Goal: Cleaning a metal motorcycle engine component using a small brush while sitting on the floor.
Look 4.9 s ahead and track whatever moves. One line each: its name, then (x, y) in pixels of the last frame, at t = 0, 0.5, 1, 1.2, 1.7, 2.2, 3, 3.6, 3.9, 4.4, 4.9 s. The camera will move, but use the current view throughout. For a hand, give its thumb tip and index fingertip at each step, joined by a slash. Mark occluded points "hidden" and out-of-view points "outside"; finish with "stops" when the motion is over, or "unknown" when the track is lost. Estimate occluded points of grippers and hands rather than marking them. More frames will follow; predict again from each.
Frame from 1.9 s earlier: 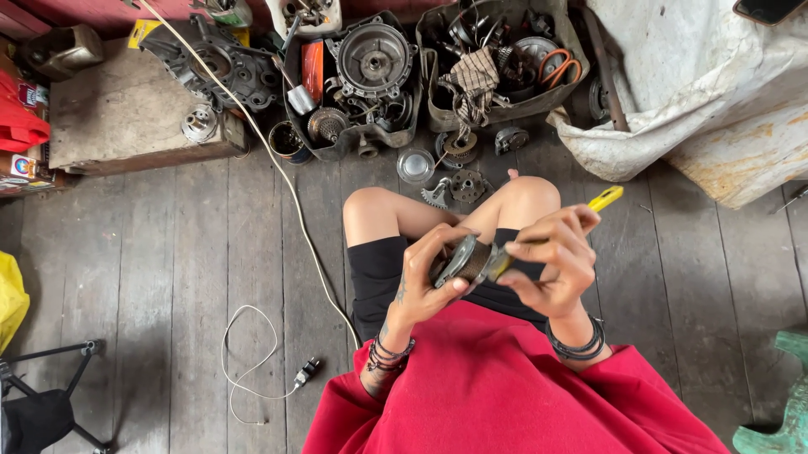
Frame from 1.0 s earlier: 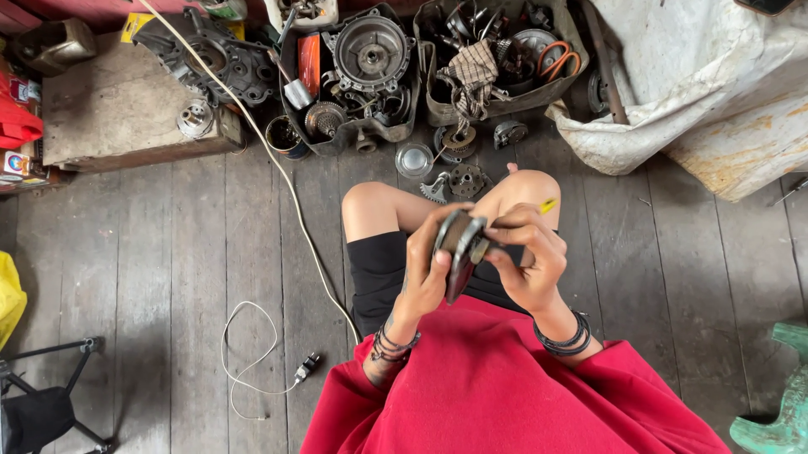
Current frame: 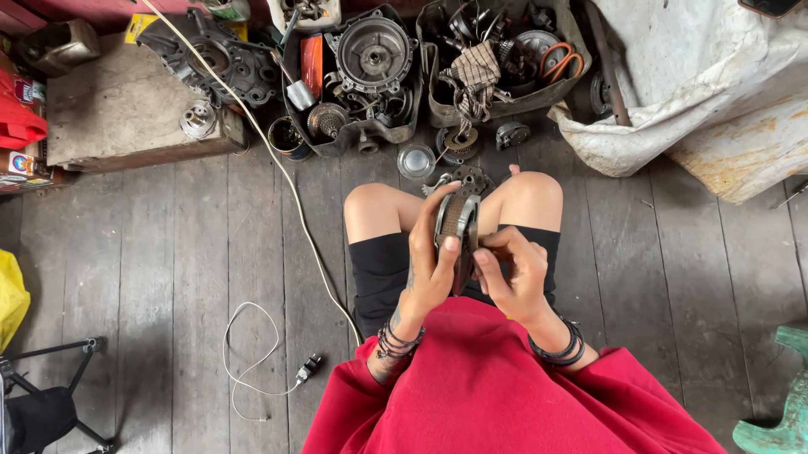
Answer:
oval metal air filter: (458, 235) (446, 228) (418, 229) (421, 231) (433, 242) (433, 243) (429, 242) (426, 244) (432, 244) (434, 236) (440, 230)
small yellow-handled brush: (495, 252) (482, 261) (467, 270) (464, 276) (480, 256) (478, 267) (473, 280) (473, 279) (479, 267) (473, 271) (478, 258)
left hand: (451, 236)/(451, 186) (438, 236)/(437, 186) (437, 236)/(398, 181) (430, 239)/(400, 185) (454, 255)/(415, 196) (425, 260)/(421, 199) (416, 258)/(416, 195) (415, 260)/(413, 196) (429, 257)/(425, 197) (415, 246)/(422, 185) (419, 228)/(430, 172)
right hand: (480, 247)/(477, 252) (467, 260)/(471, 261) (454, 272)/(455, 273) (455, 272)/(458, 271) (469, 254)/(468, 261) (466, 267)/(466, 269) (453, 280)/(458, 280) (454, 279)/(458, 276) (462, 267)/(466, 269) (456, 272)/(461, 272) (462, 256)/(466, 252)

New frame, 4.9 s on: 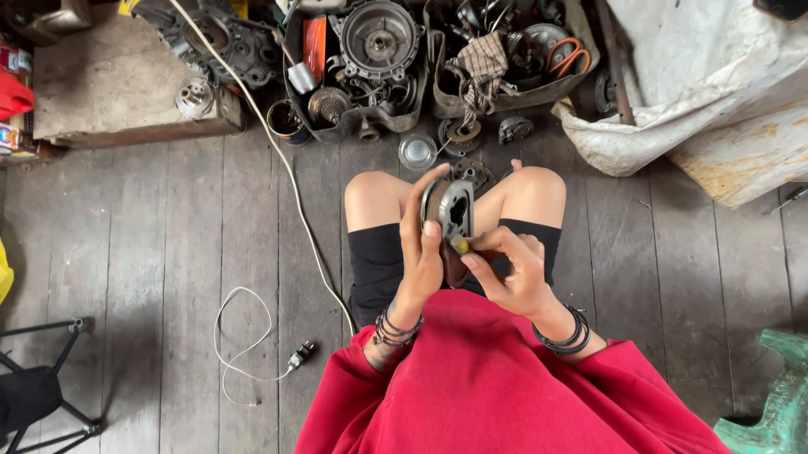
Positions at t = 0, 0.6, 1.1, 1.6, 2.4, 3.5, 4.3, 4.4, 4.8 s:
oval metal air filter: (448, 224) (450, 238) (435, 232) (459, 233) (446, 227) (427, 207) (414, 218) (424, 222) (437, 227)
small yellow-handled brush: (482, 253) (503, 228) (484, 240) (532, 189) (530, 199) (493, 246) (464, 269) (477, 249) (485, 249)
left hand: (428, 221)/(440, 164) (443, 252)/(448, 185) (413, 202)/(409, 155) (458, 204)/(453, 157) (443, 200)/(442, 171) (394, 186)/(428, 164) (383, 210)/(392, 170) (416, 231)/(404, 175) (433, 246)/(425, 185)
right hand: (466, 252)/(471, 248) (493, 226)/(494, 226) (477, 238)/(473, 236) (470, 218)/(485, 197) (455, 238)/(477, 217) (486, 242)/(486, 228) (453, 264)/(456, 275) (463, 242)/(467, 251) (470, 247)/(471, 238)

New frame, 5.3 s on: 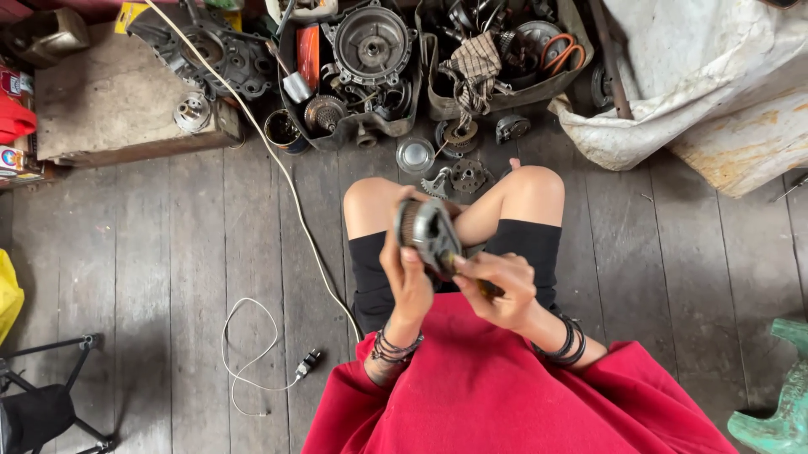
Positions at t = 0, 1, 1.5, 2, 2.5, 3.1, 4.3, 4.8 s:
oval metal air filter: (427, 236) (467, 243) (465, 238) (475, 239) (461, 240) (433, 236) (435, 243) (408, 233)
small yellow-handled brush: (475, 276) (509, 245) (506, 249) (506, 262) (532, 244) (485, 256) (486, 272) (490, 266)
left hand: (412, 250)/(411, 186) (459, 256)/(466, 200) (458, 249)/(465, 194) (466, 252)/(478, 187) (464, 249)/(466, 189) (425, 235)/(421, 189) (421, 233)/(429, 190) (375, 216)/(386, 178)
right hand: (456, 272)/(453, 268) (498, 239)/(493, 229) (490, 243)/(493, 237) (487, 254)/(488, 246) (521, 238)/(525, 218) (469, 257)/(468, 252) (473, 264)/(467, 263) (461, 263)/(459, 267)

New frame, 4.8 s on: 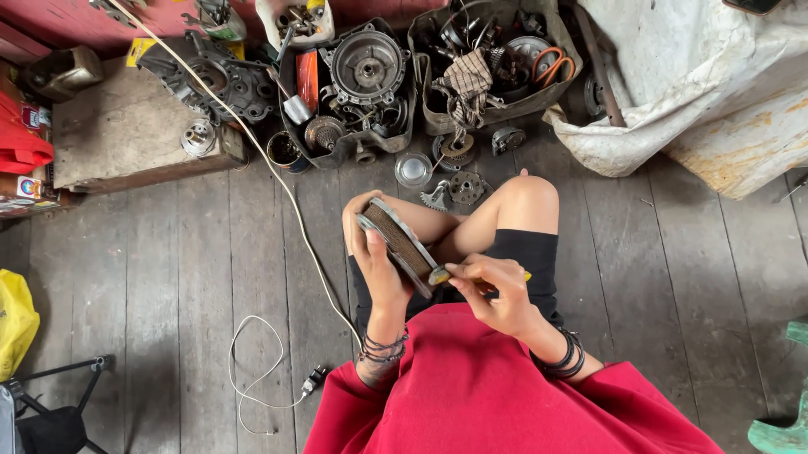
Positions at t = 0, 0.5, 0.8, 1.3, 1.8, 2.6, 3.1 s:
oval metal air filter: (398, 246) (394, 244) (382, 233) (444, 261) (446, 249) (449, 259) (436, 284)
small yellow-handled brush: (480, 276) (477, 278) (469, 281) (495, 240) (519, 191) (515, 217) (489, 216)
left hand: (363, 231)/(376, 193) (351, 216)/(376, 196) (334, 206)/(367, 187) (432, 224)/(448, 208) (455, 268)/(440, 206) (450, 278)/(446, 216) (397, 241)/(451, 241)
right hand: (451, 274)/(450, 278) (447, 276)/(446, 284) (436, 279)/(435, 282) (484, 238)/(473, 227) (480, 205)/(487, 218) (475, 252)/(482, 260) (467, 235)/(465, 236)

